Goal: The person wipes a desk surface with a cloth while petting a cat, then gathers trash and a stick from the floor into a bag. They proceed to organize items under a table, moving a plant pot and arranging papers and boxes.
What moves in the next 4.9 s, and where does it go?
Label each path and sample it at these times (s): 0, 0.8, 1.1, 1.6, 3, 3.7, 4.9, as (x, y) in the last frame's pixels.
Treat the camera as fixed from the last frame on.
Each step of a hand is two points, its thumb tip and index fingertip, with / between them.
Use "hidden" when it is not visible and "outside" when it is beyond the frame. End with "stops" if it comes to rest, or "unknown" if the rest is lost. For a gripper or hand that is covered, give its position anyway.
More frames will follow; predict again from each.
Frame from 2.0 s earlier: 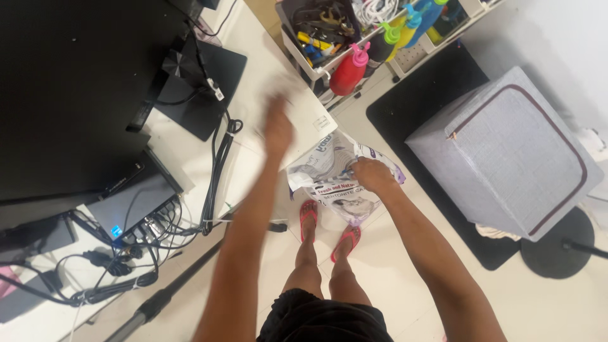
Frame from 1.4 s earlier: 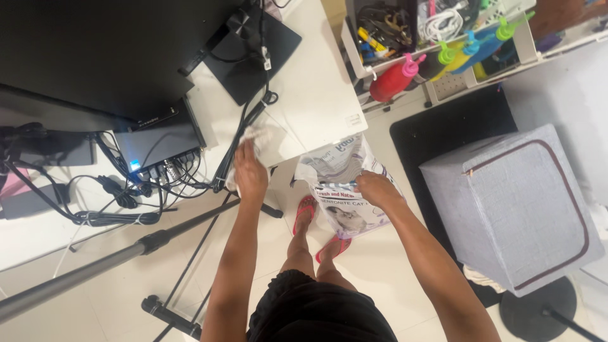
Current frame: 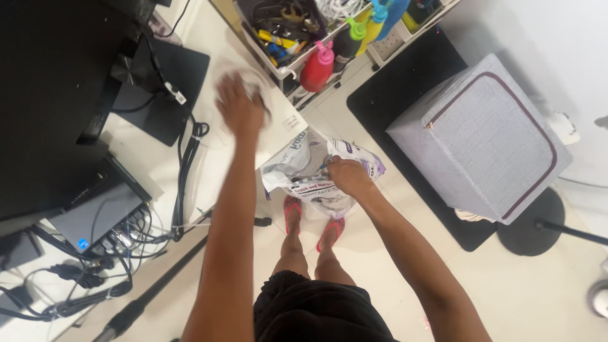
white cleaning cloth: (245, 93) (305, 150) (301, 207) (389, 244) hidden hidden (348, 205)
white and purple cat litter bag: (318, 177) (334, 172) (353, 190) (405, 215) (368, 202) (365, 212) (449, 202)
left hand: (257, 92)/(236, 76) (313, 169)/(321, 153) (344, 201)/(339, 196) (401, 212)/(405, 216) (340, 162)/(339, 162) (347, 154)/(348, 152) (425, 196)/(418, 193)
right hand: (331, 177)/(332, 168) (343, 185)/(346, 181) (369, 217)/(373, 212) (420, 238)/(418, 239) (381, 222)/(381, 221) (379, 231)/(378, 226) (450, 243)/(452, 245)

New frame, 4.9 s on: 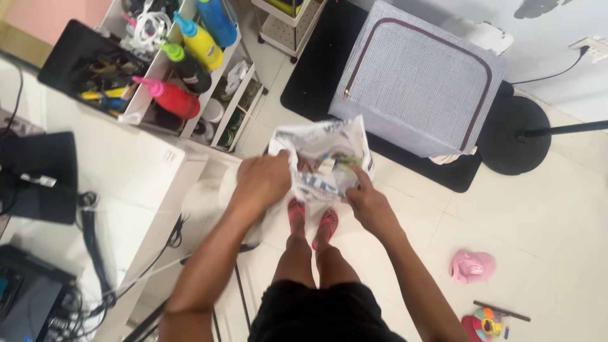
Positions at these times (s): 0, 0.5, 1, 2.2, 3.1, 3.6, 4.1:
white cleaning cloth: (211, 204) (301, 210) (306, 218) outside outside outside outside
white and purple cat litter bag: (323, 160) (336, 176) (353, 197) outside outside outside outside
black metal garment rack: (226, 294) (226, 294) (226, 294) (226, 294) outside outside outside
left hand: (286, 165)/(287, 164) (326, 182)/(327, 183) (335, 172)/(329, 172) outside outside outside outside
right hand: (349, 197)/(352, 197) (344, 210)/(345, 207) (370, 221)/(374, 218) outside outside unknown

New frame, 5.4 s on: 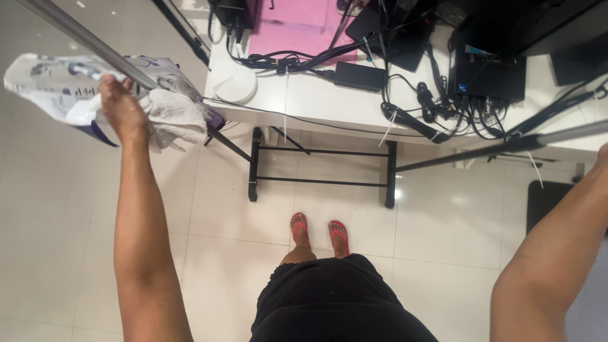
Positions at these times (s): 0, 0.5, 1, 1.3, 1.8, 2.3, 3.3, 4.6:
white cleaning cloth: (173, 118) (159, 181) (182, 242) (204, 294) outside outside (14, 284) outside
white and purple cat litter bag: (95, 93) (110, 190) (183, 216) (202, 235) (152, 282) (76, 308) outside outside
black metal garment rack: (323, 166) (320, 157) stops
left hand: (105, 79)/(118, 75) (98, 156)/(111, 162) (142, 213)/(143, 222) (186, 251)/(180, 255) (145, 315)/(146, 317) (65, 308)/(55, 325) outside outside

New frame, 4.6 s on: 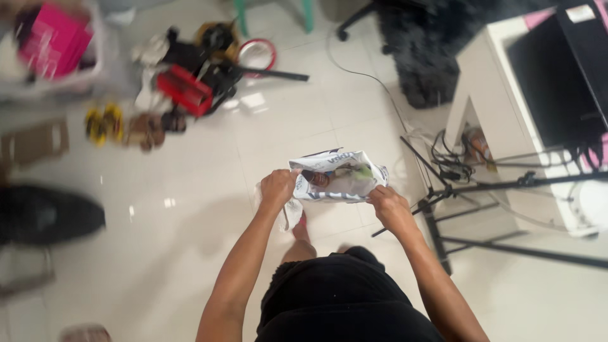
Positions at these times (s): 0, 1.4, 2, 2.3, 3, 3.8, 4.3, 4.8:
white cleaning cloth: (290, 211) (407, 21) outside outside outside outside (386, 3) (347, 58)
white and purple cat litter bag: (336, 177) outside outside outside outside outside outside (420, 43)
clear plastic water bottle: hidden outside outside outside (375, 66) (362, 113) stops
green plastic wrapper: hidden outside outside outside outside outside (426, 7) (280, 204)
left hand: (299, 171)/(289, 184) outside/(409, 3) outside outside outside outside (415, 10)/(410, 19) (399, 36)/(402, 41)
right hand: (372, 201)/(372, 200) (416, 17)/(418, 19) outside outside outside outside outside (378, 50)/(376, 55)

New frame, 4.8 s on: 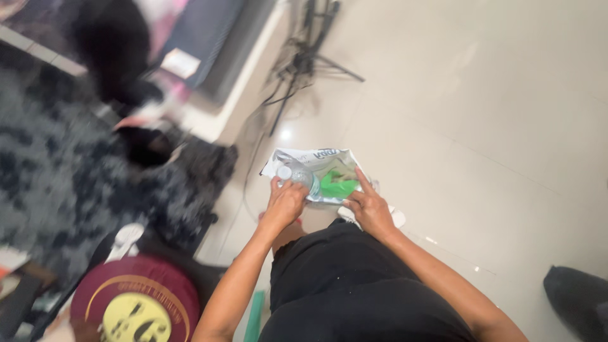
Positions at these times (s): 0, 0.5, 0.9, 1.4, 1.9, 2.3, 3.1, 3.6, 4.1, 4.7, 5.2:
white cleaning cloth: (391, 218) (456, 168) (494, 103) (553, 25) (562, 52) (513, 47) (504, 29) outside (478, 41) (316, 179) (184, 194)
white and purple cat litter bag: (313, 175) (434, 126) (472, 65) (513, 20) outside (362, 16) (344, 25) stops
left hand: (308, 201)/(307, 194) (407, 138)/(408, 141) (445, 70)/(442, 70) (458, 15)/(446, 7) (416, 20)/(406, 11) (354, 41)/(342, 39) (343, 39)/(332, 51) (446, 85)/(450, 105) (431, 147)/(437, 150) (298, 192)/(295, 186) (167, 195)/(181, 185)
right hand: (347, 202)/(350, 200) (462, 151)/(463, 154) (501, 89)/(503, 90) (547, 18)/(550, 18) (537, 42)/(529, 50) (500, 35)/(496, 42) (495, 17)/(491, 22) outside (460, 47)/(448, 47) (304, 175)/(295, 175) (184, 169)/(175, 152)

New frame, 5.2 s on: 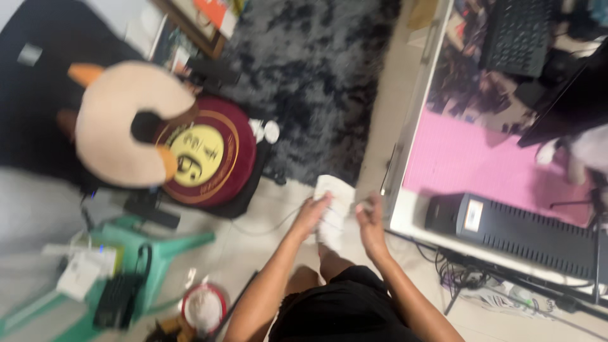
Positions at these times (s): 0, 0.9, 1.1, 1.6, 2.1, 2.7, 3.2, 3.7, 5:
white cleaning cloth: (333, 207) (377, 110) (381, 91) outside outside outside outside outside outside
left hand: (331, 195)/(339, 200) (389, 94)/(385, 113) (396, 73)/(389, 95) outside outside outside outside outside outside
right hand: (358, 206)/(369, 192) (387, 111)/(390, 111) (394, 94)/(393, 95) outside outside outside outside outside outside

